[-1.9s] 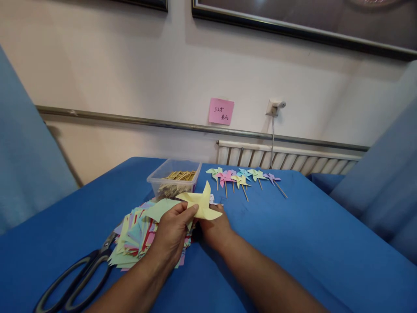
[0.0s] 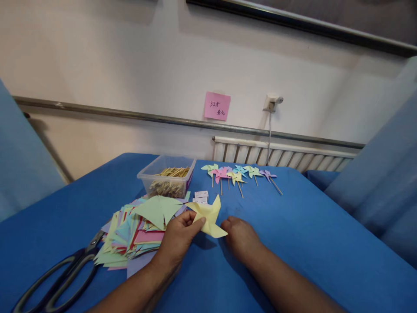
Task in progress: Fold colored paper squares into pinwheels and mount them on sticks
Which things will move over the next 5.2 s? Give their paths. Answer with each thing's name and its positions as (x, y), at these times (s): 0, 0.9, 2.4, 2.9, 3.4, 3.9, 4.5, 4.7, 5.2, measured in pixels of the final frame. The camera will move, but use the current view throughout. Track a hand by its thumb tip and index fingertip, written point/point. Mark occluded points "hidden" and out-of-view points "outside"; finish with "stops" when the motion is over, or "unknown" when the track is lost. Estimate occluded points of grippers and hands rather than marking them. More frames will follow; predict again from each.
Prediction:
left hand: (208, 220)/(203, 224) (207, 219)/(204, 224) (206, 220)/(204, 225) (211, 226)/(208, 234) (214, 228)/(211, 234) (213, 228)/(211, 233) (213, 229)/(212, 233) (214, 230)/(214, 229) (214, 230)/(214, 228)
right hand: (230, 234)/(223, 235) (229, 233)/(226, 237) (231, 222)/(226, 222) (221, 231)/(216, 232) (221, 231)/(216, 233) (221, 231)/(216, 235) (221, 231)/(217, 234) (220, 231)/(218, 235) (217, 230)/(225, 213)

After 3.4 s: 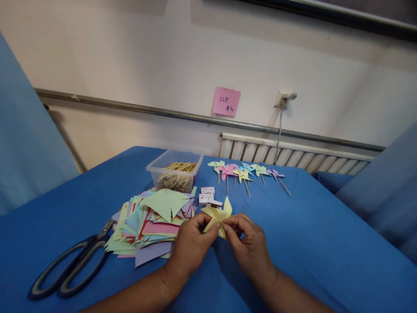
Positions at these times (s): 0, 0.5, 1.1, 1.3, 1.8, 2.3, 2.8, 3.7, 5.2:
left hand: (221, 223)/(217, 229) (220, 223)/(217, 228) (220, 224)/(218, 228) (221, 225)/(221, 224) (220, 225)/(220, 223) (221, 226)/(222, 221) (221, 228)/(223, 222) (224, 225)/(220, 225) unknown
right hand: (228, 227)/(223, 229) (228, 227)/(223, 230) (228, 227)/(223, 230) (227, 226)/(224, 230) (224, 226)/(232, 209) (223, 227)/(222, 220) (224, 226)/(223, 221) (224, 227)/(220, 219) (172, 165)/(174, 165)

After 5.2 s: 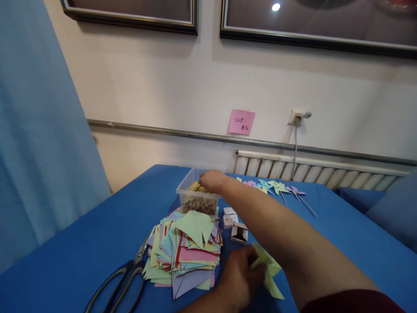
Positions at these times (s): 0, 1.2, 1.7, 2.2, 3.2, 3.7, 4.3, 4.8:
yellow paper pinwheel: hidden (263, 236) (261, 244) (255, 245) (252, 236) stops
wooden stick: hidden hidden (271, 269) (262, 276) (275, 279) (274, 283) (273, 282) (271, 281)
right hand: (200, 183)/(201, 182) (268, 243)/(273, 250) (275, 256)/(267, 251) (266, 258)/(259, 255) (262, 245)/(260, 258) (264, 249)/(262, 260) (263, 250)/(262, 260) (262, 252)/(262, 260)

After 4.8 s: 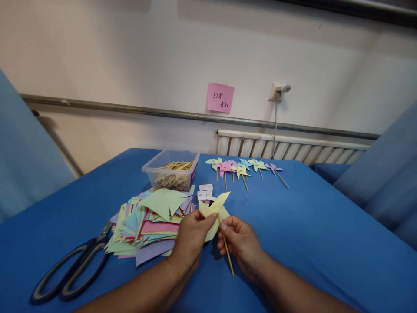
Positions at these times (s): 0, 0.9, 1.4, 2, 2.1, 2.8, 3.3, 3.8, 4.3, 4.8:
yellow paper pinwheel: (214, 213) (218, 212) (219, 210) (230, 206) (232, 201) (223, 211) (220, 210) (202, 197) (205, 193) (257, 168)
wooden stick: (226, 248) (227, 246) (228, 245) (236, 239) (237, 239) (233, 250) (230, 250) (209, 227) (213, 222) (259, 182)
small metal thumbtack: hidden hidden hidden hidden (230, 201) (219, 210) (216, 209) (200, 198) (204, 194) hidden
left hand: (218, 212)/(215, 218) (218, 214)/(210, 222) (220, 214)/(212, 221) (219, 214)/(217, 207) (218, 212)/(214, 204) (220, 210)/(218, 207) (219, 211)/(217, 209) (203, 200)/(199, 195) (204, 199)/(198, 194) (218, 224)/(220, 217)
right hand: (220, 224)/(222, 231) (220, 222)/(222, 229) (221, 221)/(224, 230) (232, 212)/(230, 222) (233, 211)/(231, 218) (223, 219)/(220, 227) (219, 222)/(219, 229) (215, 245)/(217, 247) (214, 241)/(216, 244) (260, 189)/(260, 195)

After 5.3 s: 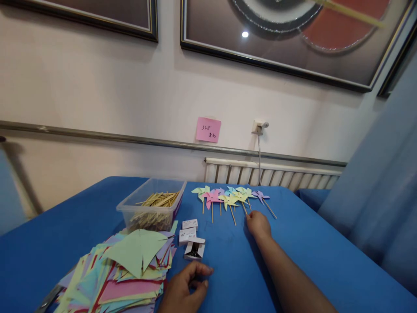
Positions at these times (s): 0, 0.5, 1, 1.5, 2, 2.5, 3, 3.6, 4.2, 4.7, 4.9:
green slit paper square: (137, 249) (137, 249) (137, 249) (137, 249) (150, 244) (146, 243) (198, 280) (202, 276) (179, 271) (188, 274) (189, 278)
left hand: (206, 282)/(211, 275) (207, 285)/(212, 279) (208, 304)/(216, 295) outside (157, 272)/(161, 247) (145, 253)/(145, 257) (179, 291)/(195, 295) (203, 281)/(209, 266) (180, 263)/(186, 249) (188, 271)/(196, 261) (189, 272)/(198, 263)
right hand: (248, 216)/(249, 220) (247, 217)/(249, 221) (248, 223)/(250, 226) (212, 260)/(211, 257) (197, 280)/(198, 282) (195, 291)/(194, 291) (219, 258)/(196, 261) (205, 276)/(199, 267) (199, 307)/(182, 291) (203, 284)/(204, 293) (195, 298)/(198, 308)

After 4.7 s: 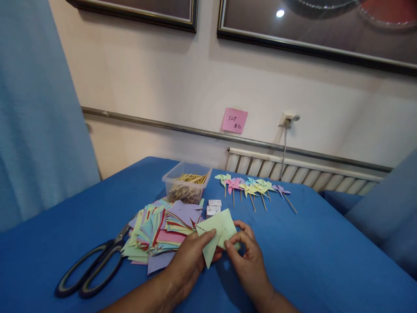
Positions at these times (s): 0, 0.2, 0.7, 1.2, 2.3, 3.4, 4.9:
green slit paper square: (217, 233) (218, 235) (220, 237) (219, 235) (225, 247) (218, 232) (219, 239)
left hand: (218, 229)/(222, 226) (219, 230)/(224, 227) (224, 243)/(225, 229) (223, 240)/(224, 228) (227, 253)/(228, 247) (220, 231)/(224, 225) (224, 239)/(226, 234)
right hand: (228, 243)/(229, 249) (222, 250)/(224, 258) (224, 247)/(229, 257) (223, 247)/(227, 256) (221, 246)/(218, 241) (235, 235)/(229, 232) (229, 243)/(231, 250)

